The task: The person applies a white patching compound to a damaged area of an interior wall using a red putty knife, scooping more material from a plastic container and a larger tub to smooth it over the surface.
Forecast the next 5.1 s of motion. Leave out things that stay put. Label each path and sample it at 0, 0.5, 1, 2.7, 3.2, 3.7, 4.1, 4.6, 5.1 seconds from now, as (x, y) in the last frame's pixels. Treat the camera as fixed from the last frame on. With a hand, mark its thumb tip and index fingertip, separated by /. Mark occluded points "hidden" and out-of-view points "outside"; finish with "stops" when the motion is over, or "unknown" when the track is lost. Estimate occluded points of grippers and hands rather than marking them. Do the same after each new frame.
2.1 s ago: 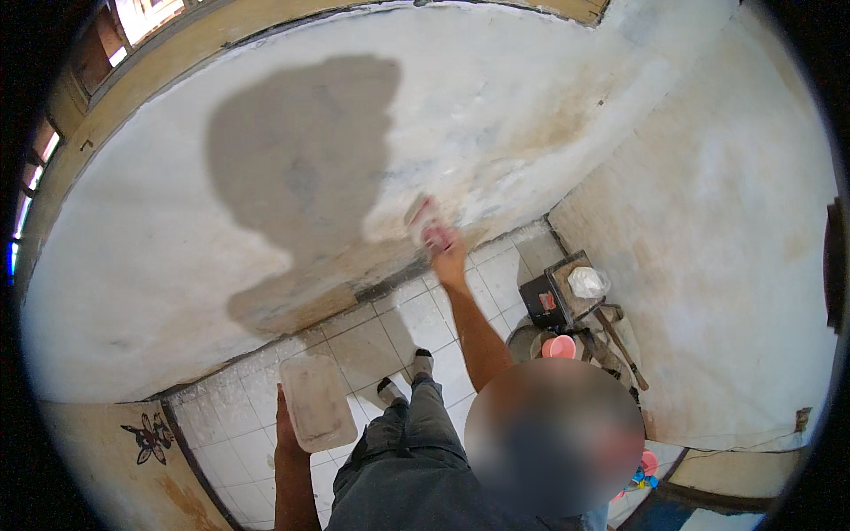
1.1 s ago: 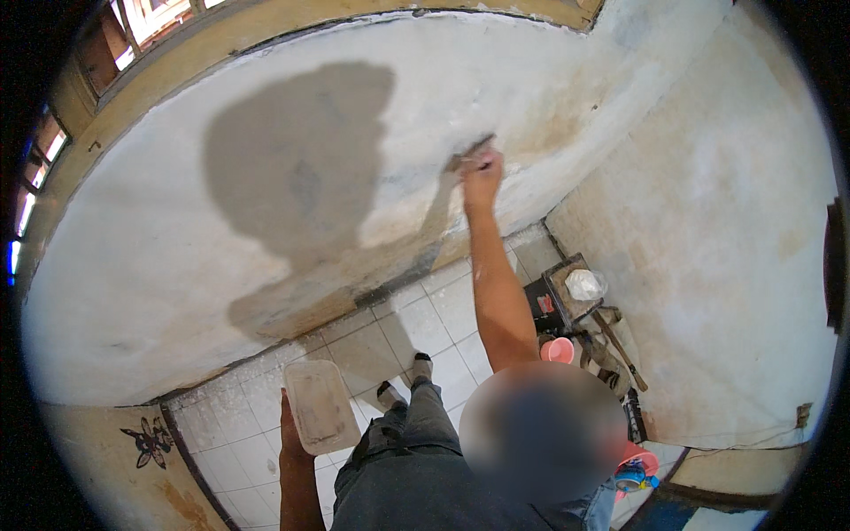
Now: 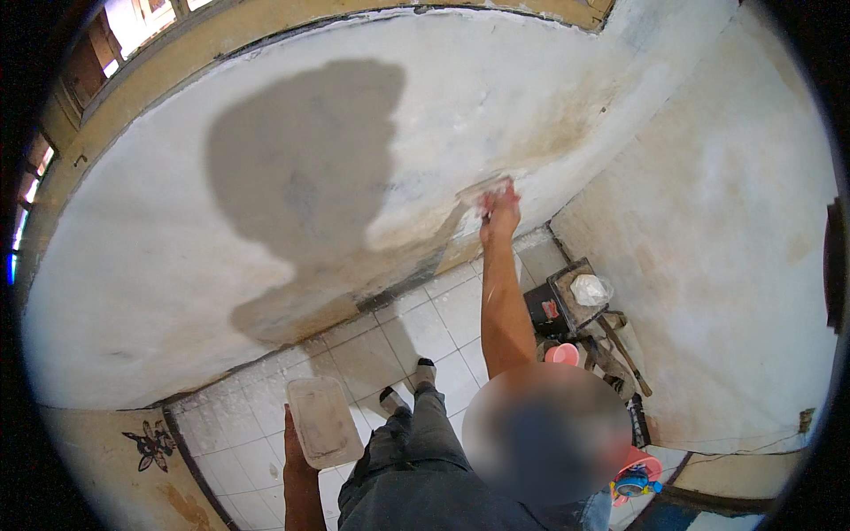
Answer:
red putty knife: (493, 196) (417, 231) (379, 239) (434, 237) (381, 246) (378, 244) (429, 228) (405, 217) (453, 213)
rectangular white plastic container: (325, 422) (325, 414) (323, 416) (336, 430) (331, 439) (326, 446) stops
left hand: (284, 406)/(314, 394) (285, 396)/(316, 386) (282, 400)/(314, 388) (299, 414)/(327, 405) unknown
right hand: (502, 191)/(501, 182) (416, 249)/(420, 248) (385, 250)/(389, 247) (431, 248)/(433, 249) (385, 243)/(388, 241) (375, 261)/(373, 257) (436, 223)/(440, 219) (385, 241)/(384, 239) (446, 220)/(446, 225)

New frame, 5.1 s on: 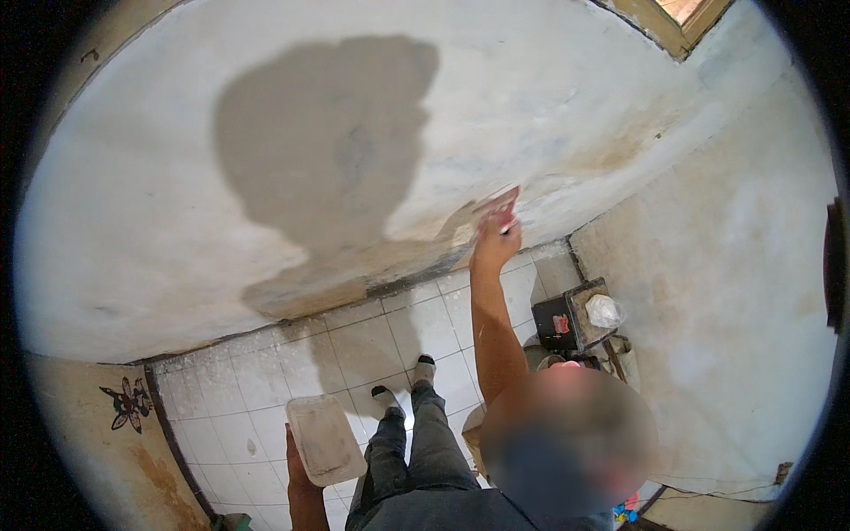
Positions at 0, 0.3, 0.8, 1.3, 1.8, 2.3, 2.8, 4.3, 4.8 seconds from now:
red putty knife: (499, 210) (369, 219) (487, 348) (571, 368) (598, 363) (598, 352) (591, 331) (589, 327) (597, 333)
rectangular white plastic container: (325, 439) (330, 436) (365, 393) (481, 343) (569, 321) (576, 313) (562, 299) (542, 318) (536, 319)
left hand: (285, 427)/(315, 414) (288, 423)/(320, 411) (323, 372)/(359, 362) (447, 299)/(490, 307) (552, 287)/(570, 293) (574, 283)/(573, 296) (564, 275)/(557, 291) (542, 294)/(539, 307) (536, 296)/(533, 310)
right hand: (491, 215)/(490, 221) (359, 237)/(360, 229) (486, 358)/(488, 362) (579, 386)/(581, 384) (605, 375)/(606, 372) (602, 359)/(604, 358) (590, 338)/(592, 340) (592, 332)/(592, 333) (599, 333)/(598, 335)

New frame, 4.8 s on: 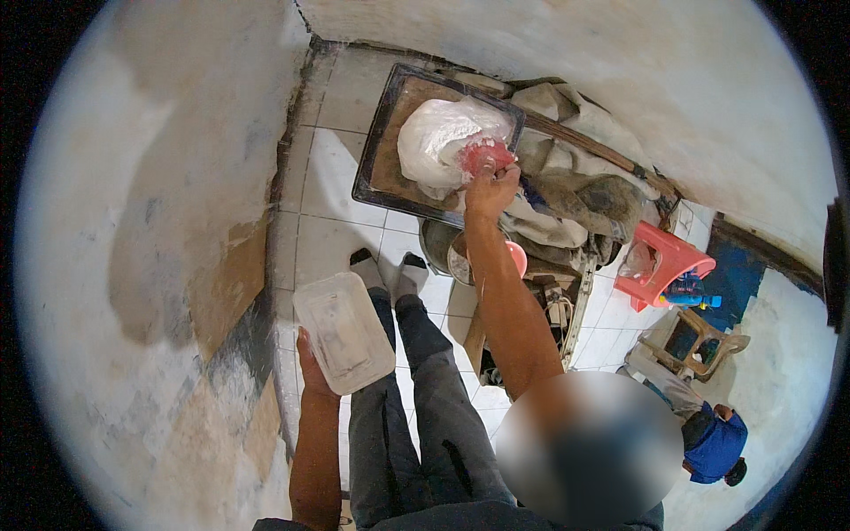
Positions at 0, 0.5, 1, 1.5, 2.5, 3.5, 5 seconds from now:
red putty knife: (486, 157) (473, 152) (468, 152) (477, 165) (444, 228) (415, 240) (341, 160)
rectangular white plastic container: (344, 332) (348, 335) (345, 340) (345, 315) (399, 230) (374, 253) (316, 209)
pink water dipper: (511, 260) (511, 260) (511, 260) (511, 260) (511, 260) (511, 260) (433, 250)
left hand: (299, 328)/(332, 306) (300, 334)/(334, 310) (300, 338)/(334, 313) (300, 313)/(333, 290) (357, 219)/(389, 209) (333, 249)/(362, 231) (277, 233)/(302, 193)
right hand: (487, 156)/(492, 156) (480, 153)/(486, 154) (476, 154)/(481, 146) (485, 170)/(484, 165) (458, 233)/(456, 217) (522, 289)/(525, 285) (431, 312)/(434, 307)

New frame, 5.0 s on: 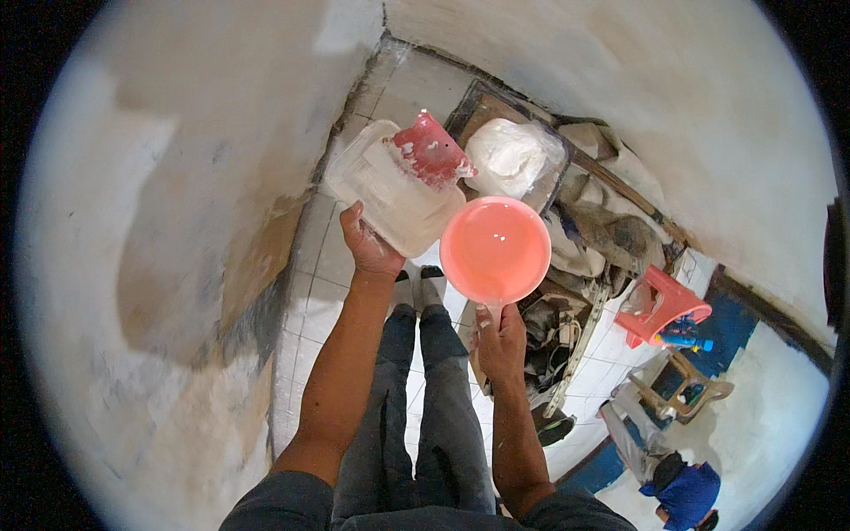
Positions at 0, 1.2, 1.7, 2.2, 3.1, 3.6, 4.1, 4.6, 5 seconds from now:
red putty knife: (429, 150) (415, 122) (414, 125) (415, 124) (415, 127) (414, 140) (458, 154) (484, 163) (504, 165)
rectangular white plastic container: (394, 190) (396, 169) (392, 169) (391, 168) (397, 171) (398, 182) (431, 195) (454, 199) (473, 200)
pink water dipper: (495, 250) (497, 190) (491, 192) (485, 193) (488, 198) (522, 280) (501, 271) (507, 270) (519, 265)
left hand: (355, 203)/(378, 172) (376, 194)/(381, 178) (373, 195)/(378, 178) (371, 193)/(377, 176) (374, 194)/(383, 179) (376, 207)/(383, 191) (403, 216)/(409, 197) (428, 218)/(428, 197) (444, 213)/(446, 194)
right hand: (484, 305)/(484, 302) (493, 256)/(501, 258) (488, 259)/(496, 259) (480, 259)/(489, 260) (485, 258)/(484, 260) (505, 319)/(509, 316) (489, 305)/(499, 299) (491, 306)/(507, 295) (542, 279)/(557, 274)

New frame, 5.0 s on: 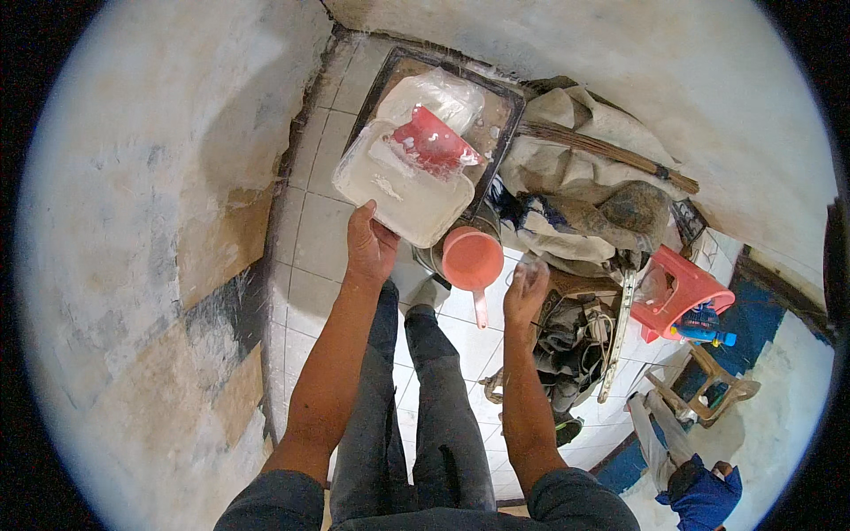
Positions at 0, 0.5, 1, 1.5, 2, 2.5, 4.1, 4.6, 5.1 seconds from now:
red putty knife: (433, 143) (429, 129) (367, 168) (365, 156) (442, 159) (459, 151) (470, 150) (423, 162) (461, 149)
rectangular white plastic container: (404, 185) (404, 168) (394, 145) (393, 150) (382, 161) (362, 164) (360, 161) (377, 160) (362, 162)
left hand: (368, 202)/(379, 183) (379, 178)/(392, 167) (360, 163)/(375, 153) (357, 165)/(373, 158) (346, 171)/(360, 165) (330, 175)/(342, 168) (329, 173)/(341, 166) (348, 170)/(359, 162) (329, 173)/(343, 166)
right hand: (515, 266)/(534, 260) (441, 152)/(463, 134) (390, 186)/(394, 173) (383, 178)/(389, 170) (442, 175)/(440, 165) (475, 157)/(472, 150) (484, 162)/(481, 154) (430, 179)/(438, 176) (475, 155)/(469, 149)

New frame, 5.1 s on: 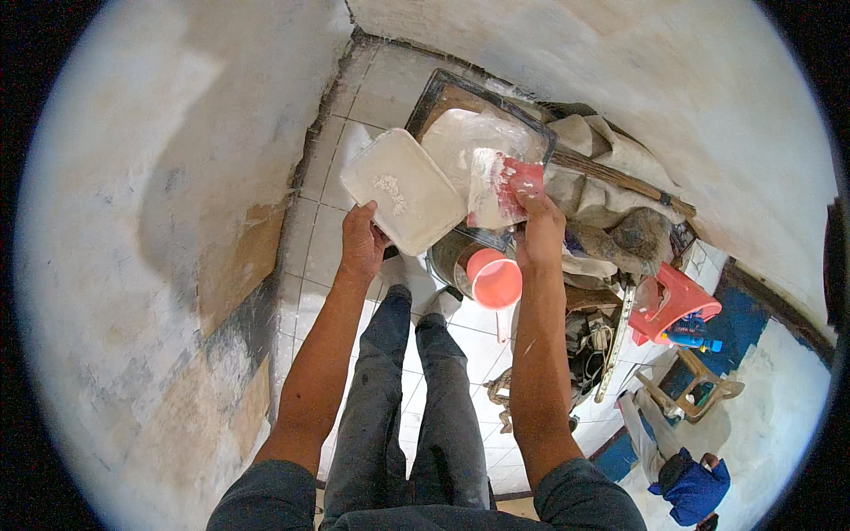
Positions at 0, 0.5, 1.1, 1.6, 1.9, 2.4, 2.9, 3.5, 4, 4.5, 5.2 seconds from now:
red putty knife: (506, 187) (401, 220) (356, 452) outside outside outside outside outside outside outside outside
rectangular white plastic container: (402, 191) (392, 218) (361, 349) (358, 445) (372, 496) outside outside outside outside outside outside
left hand: (370, 202)/(379, 192) (368, 236)/(378, 223) (340, 378)/(352, 346) (337, 470)/(349, 431) (348, 512)/(361, 477) outside/(360, 515) outside outside outside outside/(230, 530) outside/(228, 529)
right hand: (520, 195)/(513, 187) (425, 249)/(431, 239) (411, 470)/(416, 461) outside outside outside outside outside outside outside outside

